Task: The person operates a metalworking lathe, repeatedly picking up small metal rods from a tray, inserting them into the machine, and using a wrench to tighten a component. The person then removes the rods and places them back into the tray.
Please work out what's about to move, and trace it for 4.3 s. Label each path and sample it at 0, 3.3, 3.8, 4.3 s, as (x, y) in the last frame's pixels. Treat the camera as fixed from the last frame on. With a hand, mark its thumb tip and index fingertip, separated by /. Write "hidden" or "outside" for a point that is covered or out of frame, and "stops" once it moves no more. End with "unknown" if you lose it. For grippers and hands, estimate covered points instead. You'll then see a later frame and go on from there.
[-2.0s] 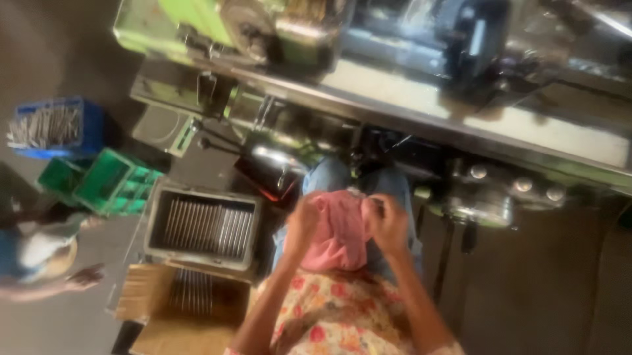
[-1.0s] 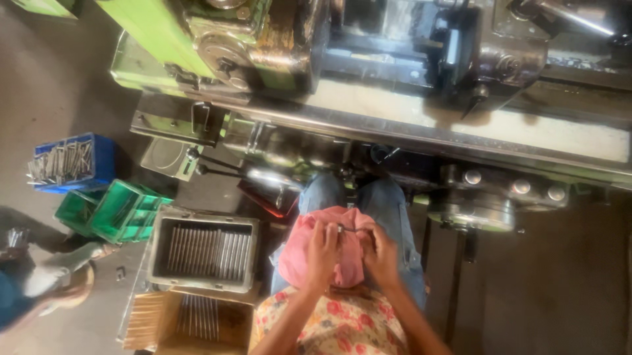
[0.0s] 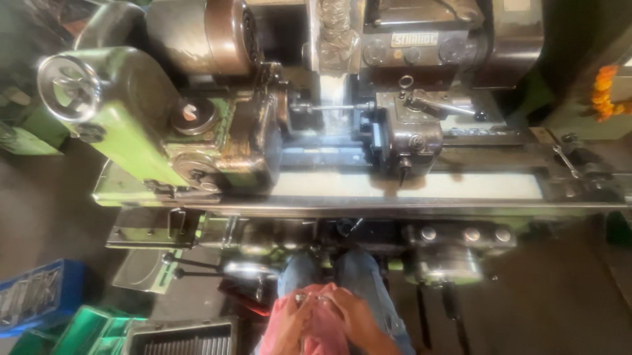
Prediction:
steel rod: (299, 304) hidden hidden (326, 114)

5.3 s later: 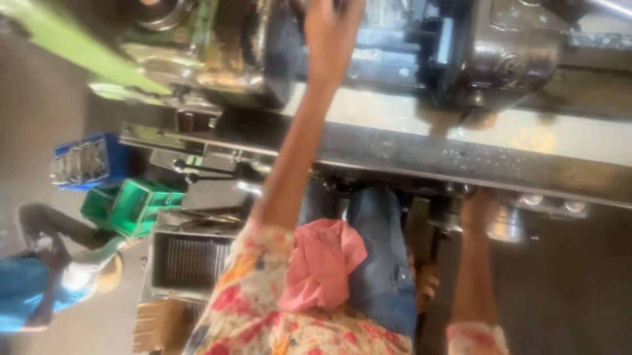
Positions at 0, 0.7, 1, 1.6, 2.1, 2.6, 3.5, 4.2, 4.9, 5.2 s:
small metal wrench: hidden (352, 268) (350, 277) (313, 273) (412, 248) (391, 262) (380, 256) (344, 271) (348, 262) (354, 252)
steel rod: hidden (319, 263) (319, 277) (321, 279) (223, 250) (225, 266) hidden hidden hidden hidden
steel rod: hidden hidden hidden hidden hidden hidden hidden (203, 322) (320, 262) (318, 274)
metal clamping collar: hidden (319, 263) (319, 277) (307, 262) (393, 236) (374, 250) (365, 249) (328, 264) (322, 252) (331, 241)
right hand: (476, 179)/(479, 180) (360, 263)/(352, 266) (354, 267)/(347, 274) (302, 272)/(310, 264) (401, 254)/(413, 247) (383, 264)/(396, 258) (371, 260)/(381, 256) (337, 272)/(339, 266) (347, 263)/(346, 254) (348, 253)/(352, 242)

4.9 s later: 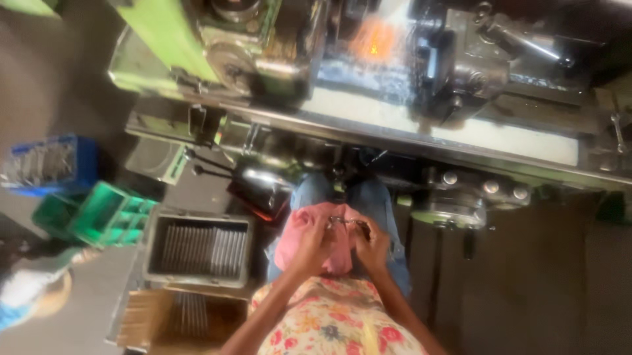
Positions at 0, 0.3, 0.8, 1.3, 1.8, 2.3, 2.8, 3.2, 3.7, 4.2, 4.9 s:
small metal wrench: (355, 225) (362, 214) (349, 224) (341, 222) (333, 219) (343, 232) (345, 208) (352, 208) (347, 227) (337, 226) (358, 201)
steel rod: (328, 232) (330, 237) (324, 240) (316, 243) (309, 246) (312, 231) (320, 215) (324, 212) (317, 230) (312, 230) (325, 213)
metal clamping collar: (332, 221) (342, 207) (338, 217) (307, 202) (316, 216) (328, 222) (323, 201) (331, 196) (324, 216) (315, 217) (334, 191)
left hand: (329, 234)/(332, 222) (338, 209)/(343, 207) (340, 220)/(338, 215) (315, 202)/(315, 201) (318, 221)/(318, 210) (332, 230)/(329, 222) (329, 202)/(329, 211) (336, 198)/(333, 211) (331, 220)/(325, 232) (319, 222)/(318, 229) (340, 193)/(331, 206)
right hand: (355, 225)/(354, 219) (358, 214)/(360, 207) (350, 215)/(349, 229) (361, 214)/(357, 216) (337, 226)/(336, 218) (346, 239)/(345, 231) (342, 206)/(353, 202) (345, 212)/(359, 208) (347, 232)/(352, 220) (339, 233)/(339, 220) (350, 204)/(360, 200)

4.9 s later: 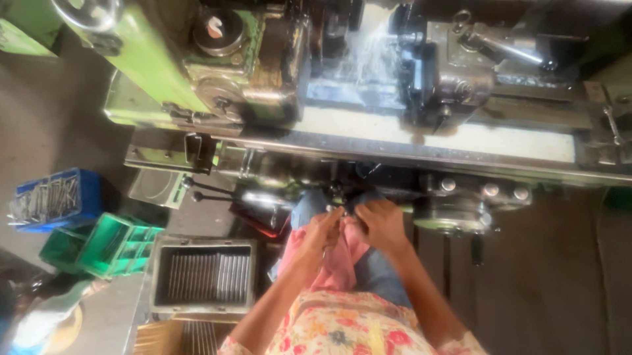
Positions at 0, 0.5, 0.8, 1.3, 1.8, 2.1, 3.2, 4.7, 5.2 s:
steel rod: (373, 36) (373, 36) (373, 36) (377, 35) (363, 54) (374, 54) (369, 51) hidden (322, 115)
steel rod: (327, 232) (339, 216) (365, 96) (393, 45) (381, 69) (376, 61) (363, 54) (369, 54) (374, 28)
metal clamping collar: (334, 209) (340, 184) (355, 66) (353, 63) (351, 61) (350, 59) (337, 56) (337, 54) (348, 28)
metal clamping collar: (342, 34) (342, 34) (342, 34) (342, 34) (355, 51) (360, 47) (350, 41) hidden (317, 69)
chrome tailstock lever: (515, 53) (515, 53) (512, 49) (511, 54) (500, 61) (510, 52) (516, 48) (512, 50) (506, 41)
left hand: (340, 210)/(332, 224) (342, 194)/(345, 194) (363, 70)/(365, 79) (381, 42)/(377, 19) (372, 35)/(372, 32) (366, 39)/(366, 41) (365, 39)/(359, 35) (373, 30)/(363, 34) (331, 76)/(326, 79)
right hand: (351, 220)/(361, 216) (490, 132)/(489, 137) (521, 57)/(555, 50) (524, 71)/(540, 70) (519, 85)/(530, 85) (526, 69)/(543, 68) (533, 66)/(547, 52) (528, 65)/(548, 53) (425, 175)/(427, 171)

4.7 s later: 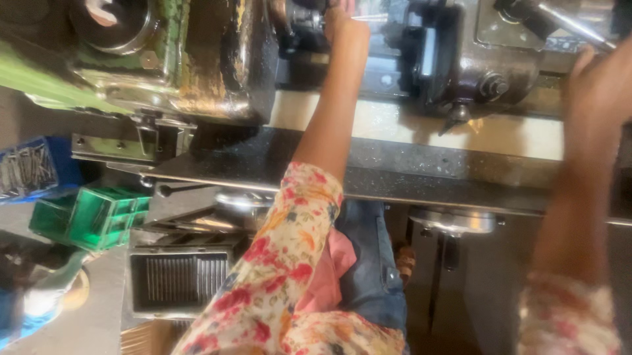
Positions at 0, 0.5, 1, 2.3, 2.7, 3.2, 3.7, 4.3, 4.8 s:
small metal wrench: hidden hidden hidden (315, 251) (333, 253) (407, 255) (376, 253) (390, 246) (393, 263)
steel rod: hidden (289, 134) (303, 251) hidden (312, 275) (196, 279) (206, 275) hidden hidden
steel rod: (359, 18) outside stops
metal clamping collar: (314, 20) outside stops
metal clamping collar: hidden (278, 64) (303, 245) (279, 251) (309, 244) (376, 253) (346, 255) (358, 248) (360, 266)
left hand: outside (298, 78)/(294, 74) (318, 247)/(317, 243) (292, 242)/(291, 245) (305, 245)/(314, 249) (215, 264)/(194, 259) (231, 266)/(196, 264) (204, 310)/(181, 310) (217, 317)/(210, 316)
right hand: (592, 45)/(629, 28) (426, 173)/(429, 166) (348, 237)/(342, 236) (306, 243)/(321, 253) (330, 253)/(334, 248) (397, 254)/(408, 250) (368, 251)/(375, 248) (382, 245)/(387, 241) (390, 264)/(393, 262)

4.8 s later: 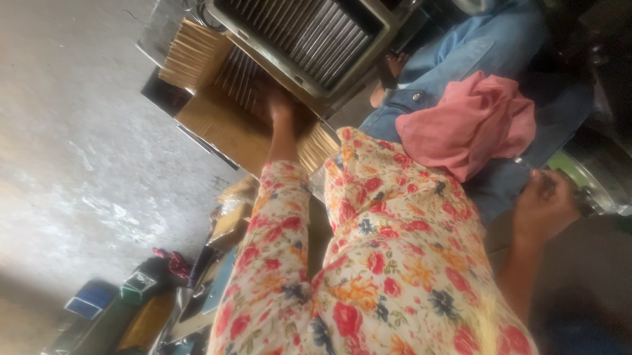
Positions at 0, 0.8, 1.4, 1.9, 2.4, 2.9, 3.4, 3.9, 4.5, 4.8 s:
small metal wrench: (541, 179) (512, 156) (572, 124) (573, 135) (485, 129) (530, 137) (517, 131) (522, 161) (535, 168) (589, 205)
steel rod: hidden (265, 89) (529, 103) (538, 119) (520, 140) (470, 117) (444, 138) (444, 140) (490, 138) (520, 144)
metal clamping collar: (518, 161) (496, 143) (554, 95) (557, 107) (529, 139) (500, 96) (491, 102) (496, 129) (513, 137) (543, 136)
left hand: (277, 81)/(266, 74) (268, 87)/(260, 82) (538, 109)/(567, 86) (558, 117)/(575, 105) (528, 143)/(543, 130) (504, 102)/(506, 101) (490, 106)/(486, 108) (491, 139)/(485, 138) (515, 158)/(511, 143) (546, 151)/(528, 156)
right hand: (536, 178)/(540, 179) (506, 153)/(515, 152) (569, 125)/(575, 117) (569, 141)/(574, 131) (494, 119)/(488, 142) (532, 138)/(542, 125) (513, 141)/(527, 130) (519, 170)/(519, 160) (535, 178)/(540, 174) (590, 205)/(619, 216)

